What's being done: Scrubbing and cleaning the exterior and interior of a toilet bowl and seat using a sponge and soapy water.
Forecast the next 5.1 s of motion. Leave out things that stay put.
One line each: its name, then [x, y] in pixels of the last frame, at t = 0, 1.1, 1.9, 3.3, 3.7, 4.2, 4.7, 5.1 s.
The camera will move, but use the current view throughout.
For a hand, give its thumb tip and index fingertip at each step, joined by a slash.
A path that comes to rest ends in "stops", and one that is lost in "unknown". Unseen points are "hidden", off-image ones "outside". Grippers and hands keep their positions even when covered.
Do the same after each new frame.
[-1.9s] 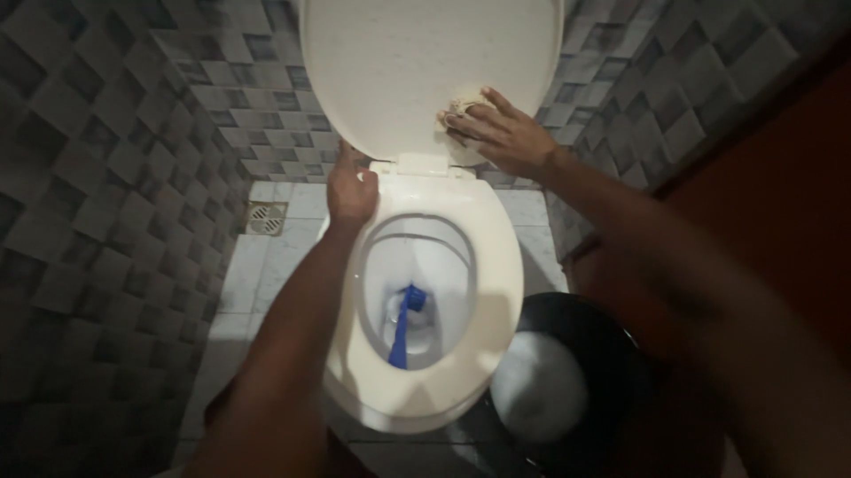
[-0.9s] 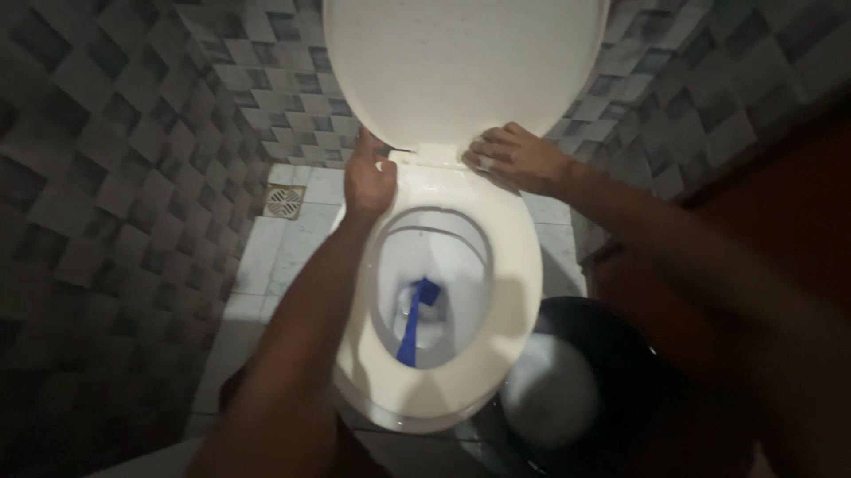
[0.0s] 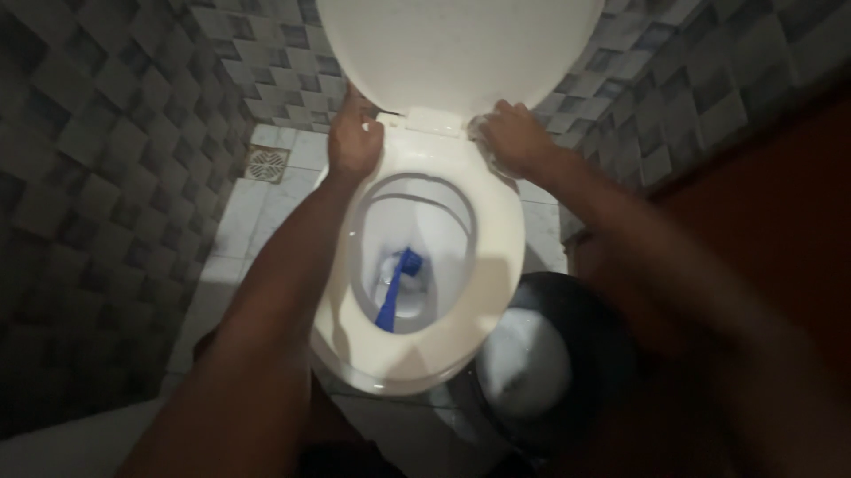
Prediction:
pale yellow scrubbing sponge: [481, 138] [482, 154] [476, 155] [408, 133] [389, 124] [377, 123] [387, 129] [396, 134]
left hand: [369, 121]/[348, 74] [382, 136]/[355, 90] [377, 138]/[352, 94] [371, 136]/[360, 99] [367, 123]/[364, 96] [348, 105]/[362, 96] [357, 115]/[365, 100] [367, 128]/[360, 99]
right hand: [482, 150]/[472, 134] [487, 151]/[479, 144] [482, 168]/[477, 157] [416, 137]/[412, 128] [401, 132]/[395, 125] [380, 135]/[384, 129] [378, 138]/[385, 136] [399, 140]/[387, 136]

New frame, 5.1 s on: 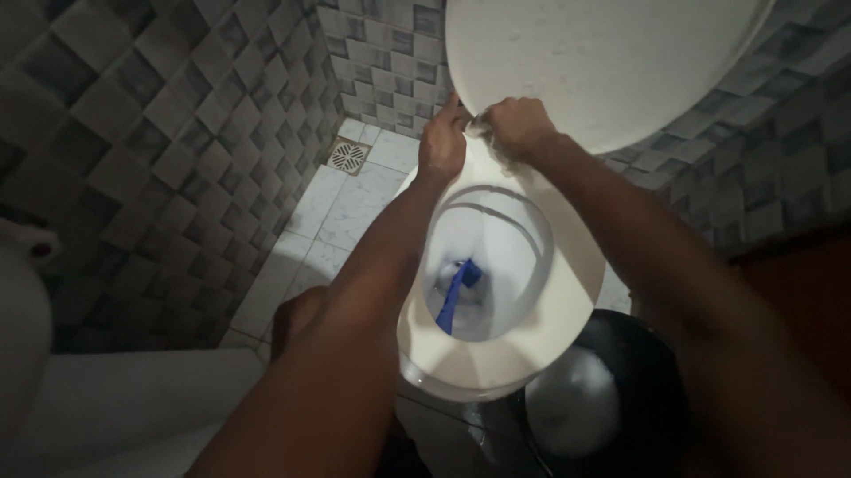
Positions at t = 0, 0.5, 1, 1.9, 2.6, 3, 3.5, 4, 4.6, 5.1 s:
pale yellow scrubbing sponge: [484, 133] [479, 134] [467, 124] hidden [489, 134] [506, 138] [464, 139] [445, 138] [472, 140] [474, 138]
left hand: [458, 120]/[460, 92] [448, 117]/[448, 90] [439, 106]/[446, 95] [453, 123]/[453, 94] [457, 107]/[462, 99] [448, 109]/[455, 95] [435, 130]/[436, 99] [431, 126]/[434, 103] [433, 115]/[446, 106] [426, 111]/[438, 98]
right hand: [486, 139]/[474, 132] [481, 128]/[470, 117] [475, 121]/[483, 122] [465, 133]/[473, 123] [491, 145]/[496, 136] [521, 156]/[520, 143] [473, 153]/[469, 146] [448, 148]/[443, 143] [486, 157]/[481, 149] [483, 151]/[476, 142]

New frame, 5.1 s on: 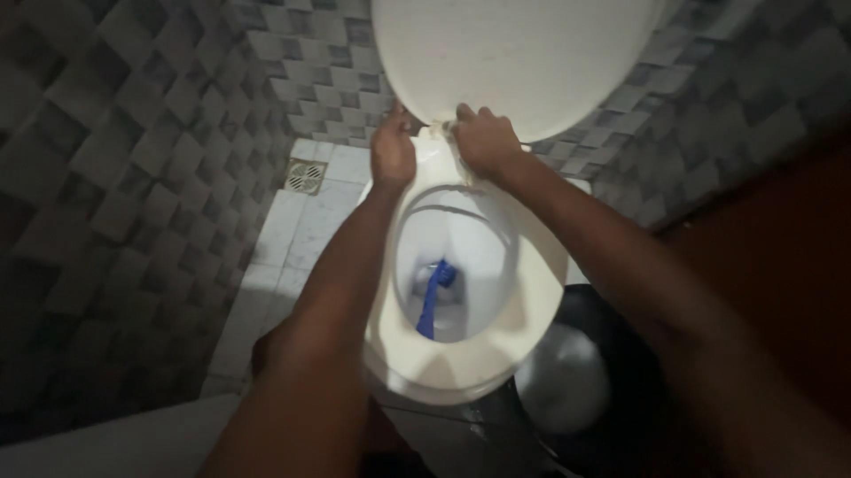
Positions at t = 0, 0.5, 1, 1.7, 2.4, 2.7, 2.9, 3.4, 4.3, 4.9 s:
pale yellow scrubbing sponge: [451, 130] [452, 123] [492, 143] [517, 150] [510, 142] [499, 141] [498, 144] [497, 145] [408, 120] [456, 129]
left hand: [399, 114]/[407, 98] [416, 112]/[421, 98] [406, 118]/[401, 88] [412, 115]/[403, 84] [410, 117]/[403, 88] [413, 121]/[403, 89] [412, 124]/[401, 92] [416, 126]/[405, 98] [395, 123]/[390, 94] [397, 121]/[395, 92]
right hand: [462, 141]/[454, 133] [453, 133]/[448, 123] [503, 162]/[507, 152] [524, 158]/[522, 142] [519, 158]/[519, 143] [501, 180]/[498, 128] [518, 169]/[499, 149] [520, 184]/[504, 169] [422, 142]/[409, 127] [461, 154]/[469, 144]

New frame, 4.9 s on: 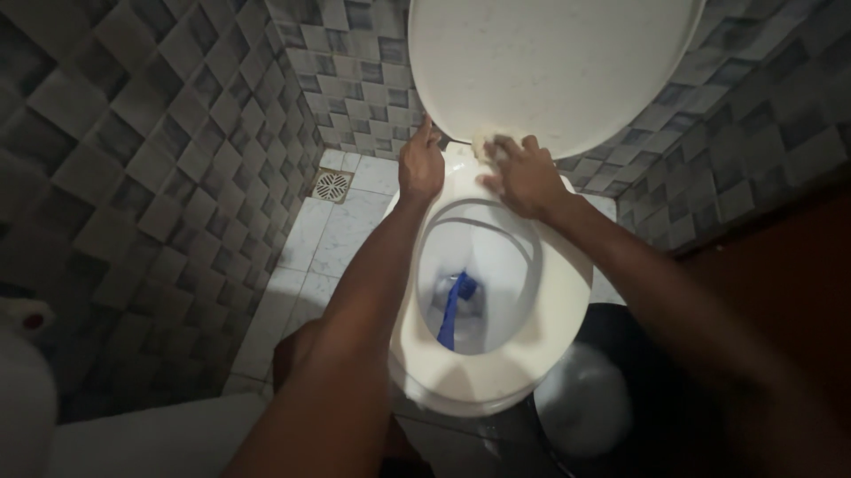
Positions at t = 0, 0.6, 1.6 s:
pale yellow scrubbing sponge: [487, 150] [479, 149] [445, 105]
left hand: [428, 139]/[428, 112] [426, 137]/[425, 106] [427, 119]/[432, 95]
right hand: [491, 174]/[498, 165] [505, 165]/[486, 150] [467, 132]/[453, 104]

